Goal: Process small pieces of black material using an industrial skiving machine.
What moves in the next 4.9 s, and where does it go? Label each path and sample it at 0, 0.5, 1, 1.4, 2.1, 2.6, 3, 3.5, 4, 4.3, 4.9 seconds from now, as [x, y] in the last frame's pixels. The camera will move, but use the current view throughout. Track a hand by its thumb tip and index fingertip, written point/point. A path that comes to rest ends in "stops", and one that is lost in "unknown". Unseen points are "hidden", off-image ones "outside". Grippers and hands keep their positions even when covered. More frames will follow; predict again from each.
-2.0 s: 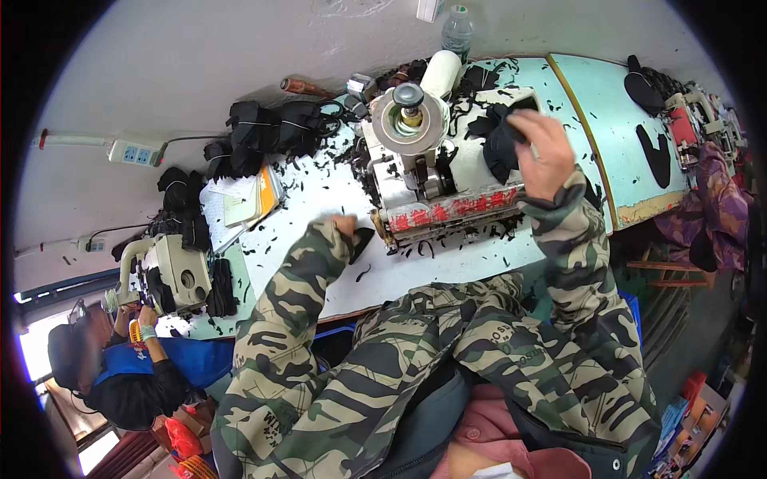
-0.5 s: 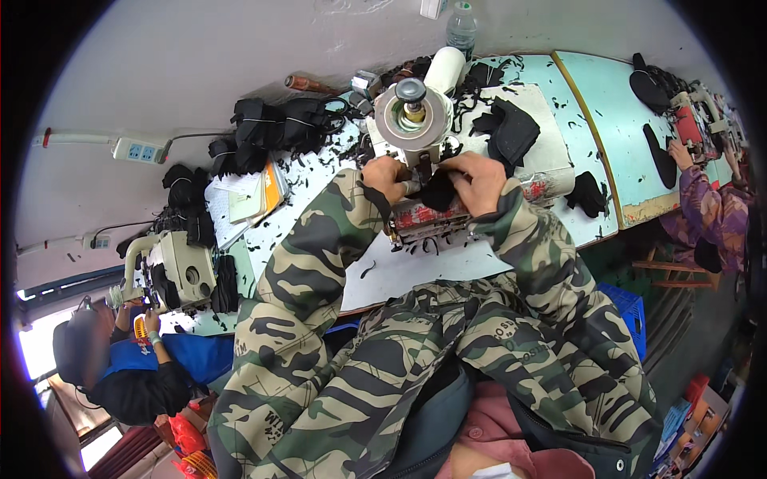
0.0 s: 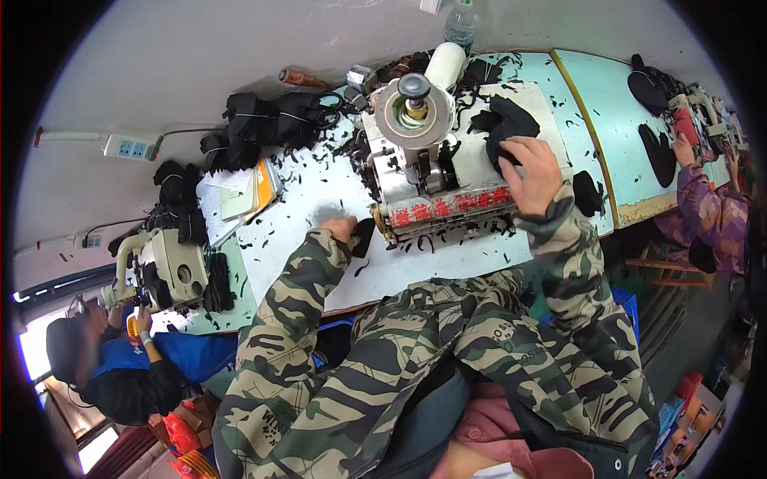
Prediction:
black fabric piece: [362, 236] [366, 235] [404, 219] [418, 197] [508, 127] hidden hidden hidden hidden hidden hidden
black fabric piece: hidden hidden hidden hidden [364, 246] [376, 253] [393, 243] [409, 218] [419, 199] [418, 197] [417, 206]
left hand: [355, 242]/[351, 228] [349, 241]/[352, 230] [396, 203]/[401, 212] [404, 183]/[405, 176] [358, 239]/[356, 236] [368, 254]/[367, 245] [385, 242]/[390, 229] [398, 198]/[402, 206] [404, 184]/[406, 178] [404, 183]/[401, 167] [410, 194]/[407, 200]
right hand: [508, 161]/[506, 146] [436, 253]/[432, 243] [418, 215]/[414, 201] [431, 217]/[428, 201] [519, 167]/[512, 148] [439, 245]/[435, 234] [417, 262]/[407, 246] [419, 215]/[417, 200] [441, 213]/[444, 192] [445, 190]/[449, 170] [438, 204]/[437, 190]

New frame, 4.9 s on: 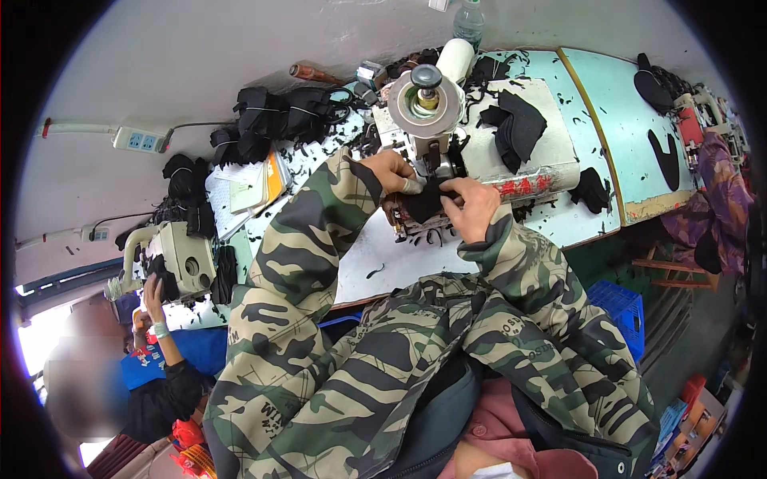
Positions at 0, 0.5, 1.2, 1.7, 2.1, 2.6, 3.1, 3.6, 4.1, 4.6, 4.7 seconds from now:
pile of black fabric pieces: [518, 127] [518, 127] [485, 120] [565, 146] [528, 206] [536, 246] [445, 265] [420, 290] [449, 294] [467, 299] [467, 298]
black fabric piece: [424, 200] [447, 174] hidden hidden hidden hidden hidden hidden hidden hidden hidden
left hand: [417, 189]/[414, 194] [412, 176]/[412, 168] [479, 134]/[461, 115] [523, 214]/[518, 208] [527, 204]/[511, 195] [536, 253]/[531, 238] [349, 249]/[346, 236] [317, 259]/[295, 246] [309, 227]/[306, 213] [345, 215]/[346, 204] [331, 180]/[331, 163]
right hand: [445, 199]/[444, 185] [467, 167]/[464, 143] [522, 130]/[536, 129] [566, 154]/[561, 141] [527, 230]/[526, 210] [550, 244]/[530, 240] [477, 279]/[454, 256] [448, 299]/[432, 279] [474, 306]/[458, 286] [484, 307]/[469, 282] [481, 303]/[466, 282]

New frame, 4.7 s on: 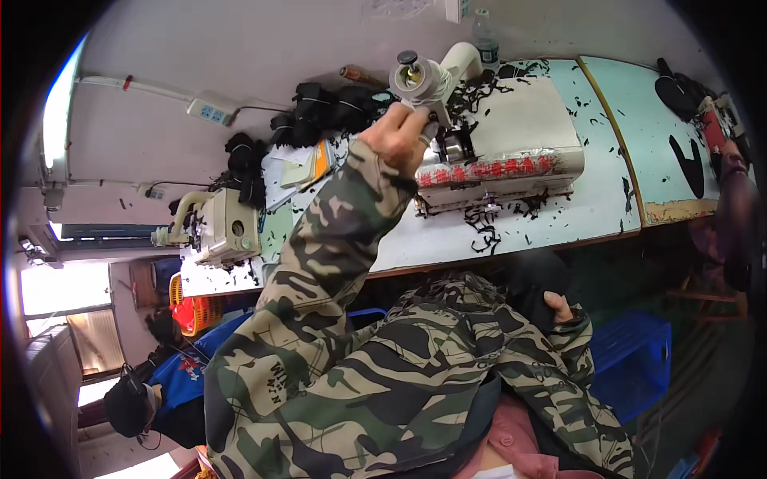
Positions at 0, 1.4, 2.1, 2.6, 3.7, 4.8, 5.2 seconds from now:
pile of black fabric pieces: [536, 281] [500, 268] [392, 204] [315, 108] [340, 93] stops
bundle of black fabric pieces: [244, 150] [244, 150] [244, 150] [249, 150] [379, 255] [471, 311] [447, 217]
white rubber band: hidden hidden [403, 216] [340, 116] [341, 102] stops
white rubber band: hidden hidden [220, 151] [237, 146] [348, 244] [428, 323] hidden
left hand: [421, 131]/[426, 113] [433, 239]/[436, 230] [327, 224]/[339, 215] [263, 156]/[240, 154] [382, 228]/[409, 243] [404, 340]/[399, 332] [395, 290]/[396, 281]
right hand: [545, 296]/[528, 278] [519, 289]/[481, 261] [364, 205]/[370, 203] [297, 112]/[324, 113] [401, 291]/[386, 206] [498, 333]/[478, 281] [460, 213]/[453, 208]

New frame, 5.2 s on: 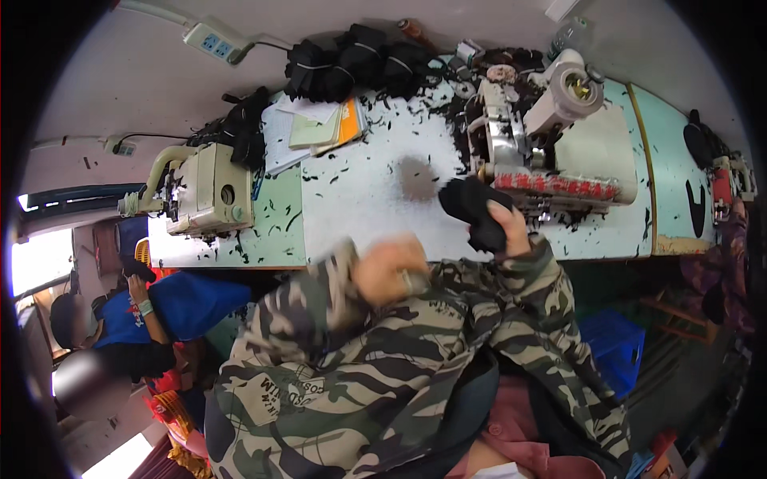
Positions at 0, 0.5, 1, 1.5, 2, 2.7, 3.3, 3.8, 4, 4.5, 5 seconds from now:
bundle of black fabric pieces: [475, 211] [417, 186] [421, 187] [360, 179] [429, 243] [630, 152] [603, 144] [591, 193] [552, 200] [494, 196] [512, 257]
left hand: [419, 280]/[420, 271] [417, 196]/[402, 184] [412, 202]/[407, 186] [349, 183]/[363, 175] [420, 237]/[427, 222] [612, 167]/[621, 114] [591, 157]/[598, 120] [575, 168]/[571, 159] [539, 176]/[537, 170] [500, 159]/[490, 156] [516, 219]/[516, 223]
right hand: [489, 210]/[476, 199] [415, 213]/[449, 175] [416, 211]/[452, 178] [438, 180]/[437, 171] [430, 254]/[433, 232] [624, 174]/[628, 147] [601, 168]/[612, 123] [590, 196]/[569, 185] [551, 198]/[531, 197] [526, 175]/[531, 171] [590, 153]/[589, 143]

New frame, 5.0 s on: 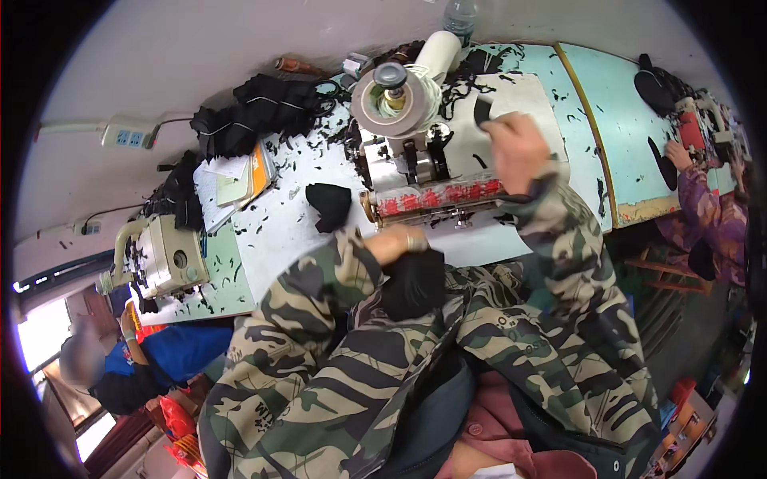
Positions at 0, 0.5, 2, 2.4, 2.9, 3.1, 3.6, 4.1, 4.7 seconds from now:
bundle of black fabric pieces: [413, 283] [389, 230] [378, 230] [385, 220] [389, 224] [373, 224] [389, 241] [409, 248] [379, 234]
black fabric piece: [484, 114] [494, 141] hidden hidden hidden hidden hidden hidden hidden
left hand: [414, 242]/[420, 242] [388, 191]/[384, 191] [387, 191]/[385, 195] [391, 190]/[389, 194] [402, 187]/[395, 193] [383, 188]/[381, 192] [411, 200]/[410, 210] [398, 215]/[400, 219] [387, 196]/[394, 197]
right hand: [487, 148]/[483, 136] [423, 192]/[425, 183] [493, 140]/[487, 123] [464, 172]/[457, 152] [442, 192]/[442, 169] [462, 170]/[455, 151] [477, 157]/[471, 138] [421, 224]/[422, 224] [483, 148]/[477, 132]

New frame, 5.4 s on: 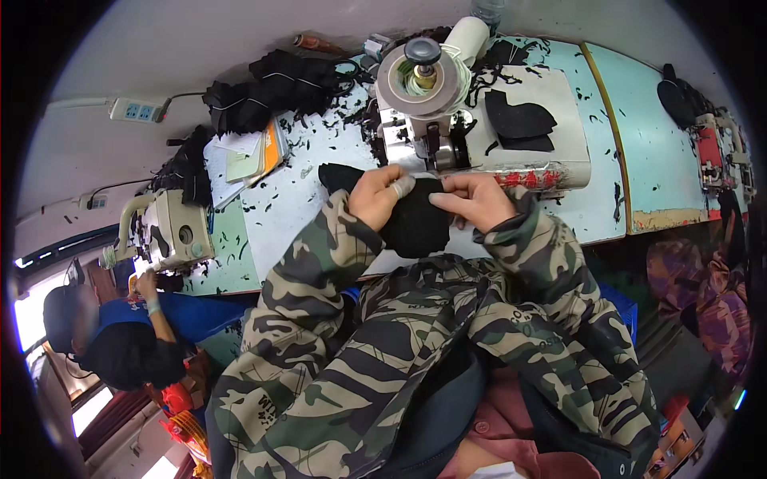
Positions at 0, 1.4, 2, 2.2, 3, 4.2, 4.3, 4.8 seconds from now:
bundle of black fabric pieces: [416, 219] [409, 202] [402, 203] [395, 209] [417, 199] [421, 195] stops
left hand: [412, 189]/[412, 192] [415, 167]/[413, 165] [417, 167]/[413, 171] [409, 175]/[408, 181] [418, 165]/[413, 164] [420, 162]/[413, 157] stops
right hand: [440, 192]/[440, 197] [463, 182]/[463, 159] [461, 181]/[459, 154] [507, 148]/[500, 129] [499, 150]/[498, 129] [470, 177]/[469, 152] [462, 182]/[461, 156] [468, 175]/[472, 148]

